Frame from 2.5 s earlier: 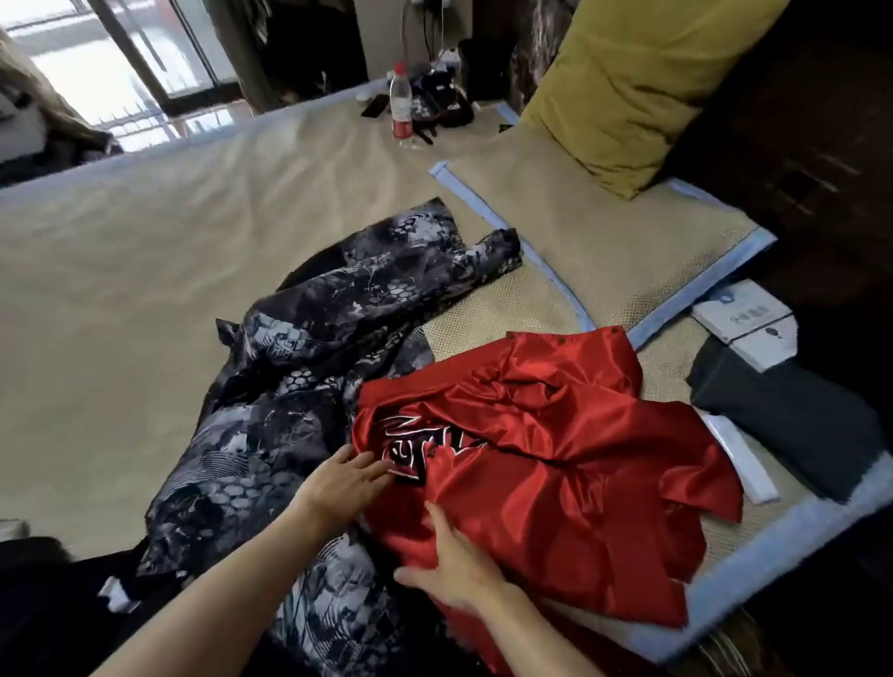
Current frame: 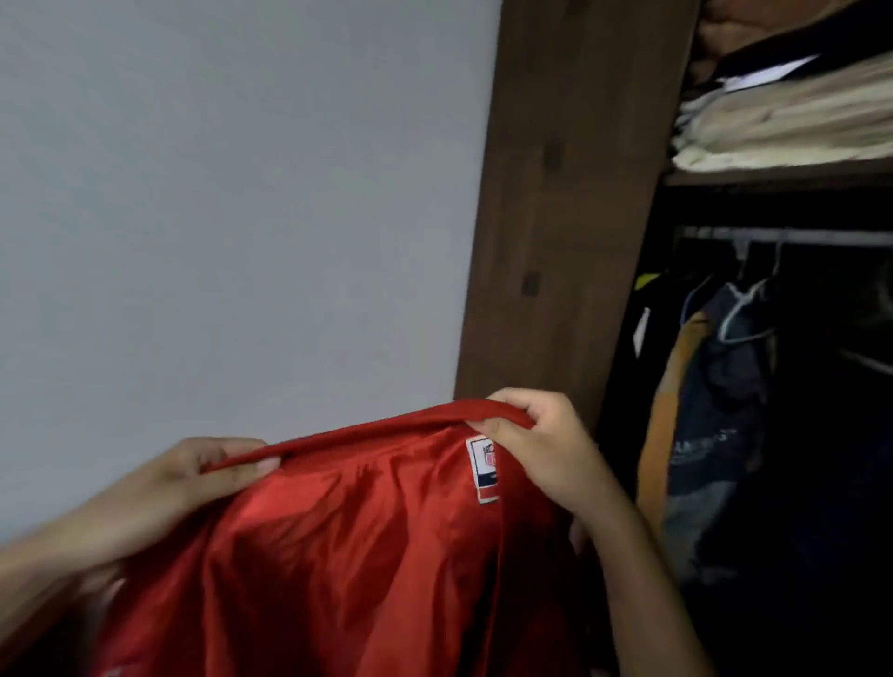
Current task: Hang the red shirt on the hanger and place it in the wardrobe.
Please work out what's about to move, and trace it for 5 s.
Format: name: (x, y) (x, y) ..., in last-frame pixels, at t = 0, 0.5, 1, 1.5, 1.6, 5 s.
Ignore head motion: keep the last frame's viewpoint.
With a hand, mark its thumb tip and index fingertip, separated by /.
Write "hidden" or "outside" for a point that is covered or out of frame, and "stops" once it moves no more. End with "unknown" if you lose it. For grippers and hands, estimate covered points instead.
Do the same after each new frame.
red satin jacket: (356, 558) (529, 427) (626, 350) (653, 344) (642, 345) hidden
white plastic hanger: hidden (774, 293) (856, 317) (852, 323) (839, 327) hidden
left hand: (288, 476)/(311, 495) (426, 294)/(427, 313) (667, 223)/(647, 252) (697, 274)/(677, 304) (685, 273)/(670, 302) unknown
right hand: (468, 419)/(469, 433) (688, 362)/(668, 369) (854, 309)/outside (827, 298)/(855, 298) (834, 297)/(844, 303) unknown

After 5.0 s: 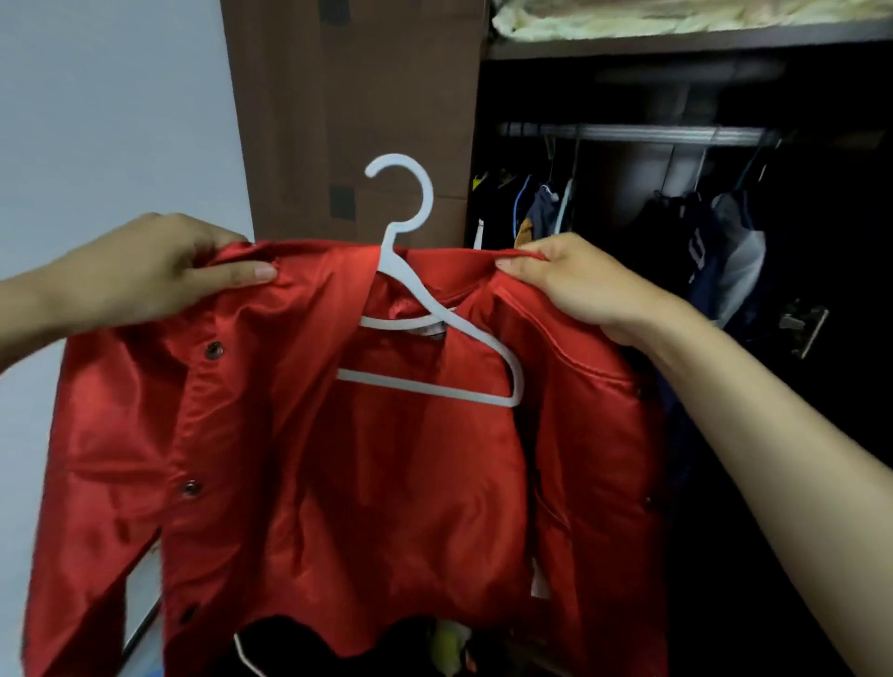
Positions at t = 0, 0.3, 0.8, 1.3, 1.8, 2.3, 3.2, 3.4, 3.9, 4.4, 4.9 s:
red satin jacket: hidden (428, 474) (448, 444) (410, 445) (376, 468) (344, 510) (364, 589) (362, 600) (377, 625) (380, 643) (384, 640)
white plastic hanger: hidden (474, 317) (475, 216) (471, 254) (497, 220) (513, 296) (548, 404) (533, 408) (581, 472) (595, 491) (587, 489)

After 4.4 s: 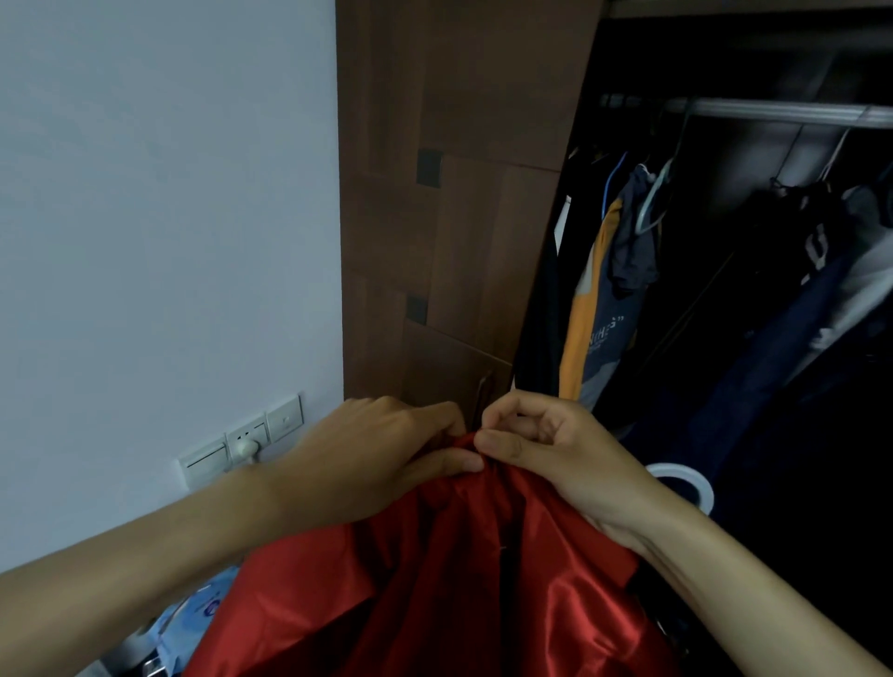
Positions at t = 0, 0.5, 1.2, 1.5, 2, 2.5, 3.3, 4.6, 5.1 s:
red satin jacket: (446, 586) (447, 585) (423, 595) (420, 595) (403, 605) (396, 623) (389, 618) (487, 429) (503, 394)
white plastic hanger: (684, 484) (671, 482) (655, 508) (645, 477) (646, 513) (647, 553) (628, 542) (506, 270) (547, 198)
left hand: (483, 460)/(451, 444) (458, 445)/(447, 458) (435, 464)/(438, 476) (427, 440)/(423, 463) (422, 457)/(413, 453) (429, 484)/(397, 493) (414, 484)/(386, 488) (460, 276)/(454, 277) (479, 219)/(477, 226)
right hand: (477, 438)/(476, 437) (462, 451)/(465, 449) (437, 464)/(452, 454) (448, 473)/(445, 461) (437, 443)/(434, 437) (412, 467)/(415, 467) (406, 478)/(410, 467) (507, 187)/(522, 219) (543, 66)/(570, 99)

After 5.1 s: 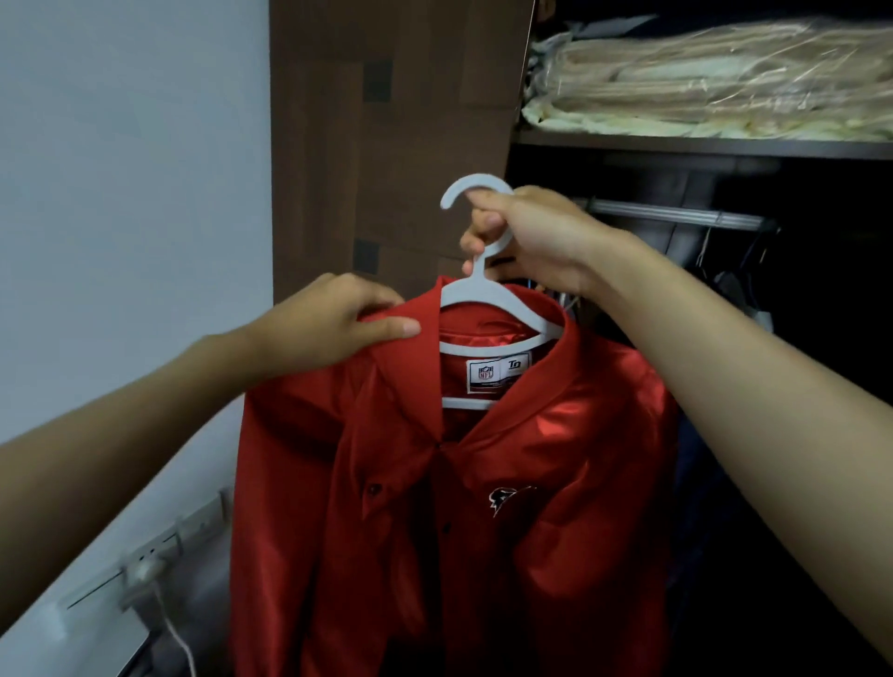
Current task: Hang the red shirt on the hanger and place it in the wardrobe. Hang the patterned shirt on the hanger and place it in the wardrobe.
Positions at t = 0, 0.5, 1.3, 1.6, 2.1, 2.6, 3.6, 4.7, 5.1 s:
red satin jacket: (453, 503) (446, 480) (543, 479) (523, 479) (513, 468) (502, 495) (623, 501) (592, 388) (623, 404)
white plastic hanger: (481, 304) (511, 278) (536, 237) (555, 261) (541, 275) (556, 321) (685, 336) (660, 237) hidden
left hand: (419, 326)/(417, 328) (422, 248)/(430, 251) (484, 475)/(505, 439) (450, 385)/(464, 397) (485, 295)/(471, 293) (498, 315)/(495, 301) (545, 304)/(534, 306) (554, 299)/(553, 302) (391, 338)/(383, 341)
right hand: (469, 193)/(495, 224) (547, 173)/(570, 211) (539, 111)/(555, 133) (574, 152)/(582, 172) (553, 164)/(560, 194) (581, 411)/(572, 408) (614, 380)/(600, 381) (615, 264)/(648, 284) (434, 329)/(440, 313)

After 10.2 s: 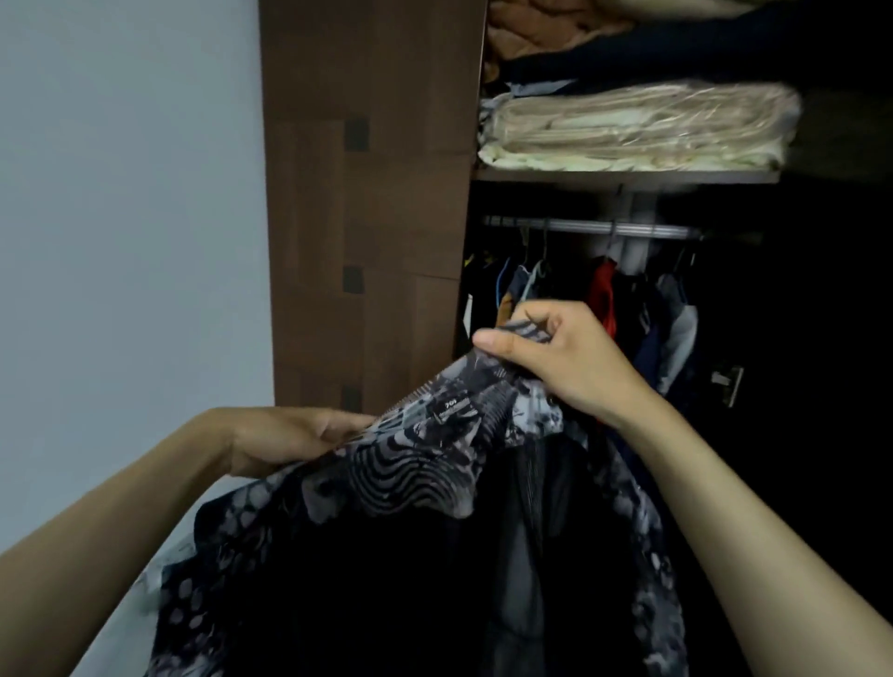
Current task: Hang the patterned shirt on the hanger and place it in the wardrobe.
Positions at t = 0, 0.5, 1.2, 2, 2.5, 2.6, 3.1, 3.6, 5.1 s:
black and gray patterned shirt: (433, 523) (586, 427) (549, 426) (448, 366) (421, 359) (415, 365) (411, 364) (411, 398) (412, 457)
pale mint green hanger: (532, 279) (532, 279) (532, 279) (532, 279) (537, 279) (539, 279) (559, 276) (538, 347) (517, 386)
left hand: (368, 492)/(413, 458) (535, 474)/(521, 445) (485, 375)/(484, 385) (444, 249)/(441, 266) (449, 287)/(434, 302) (440, 281)/(424, 297) (427, 268)/(418, 282) (427, 264)/(412, 281) (455, 312)/(425, 320)
right hand: (472, 332)/(501, 354) (546, 260)/(546, 278) (627, 289)/(641, 314) (525, 278)/(528, 316) (518, 283)/(519, 285) (523, 278)/(523, 276) (545, 280)/(544, 282) (515, 342)/(514, 356) (506, 382)/(481, 400)

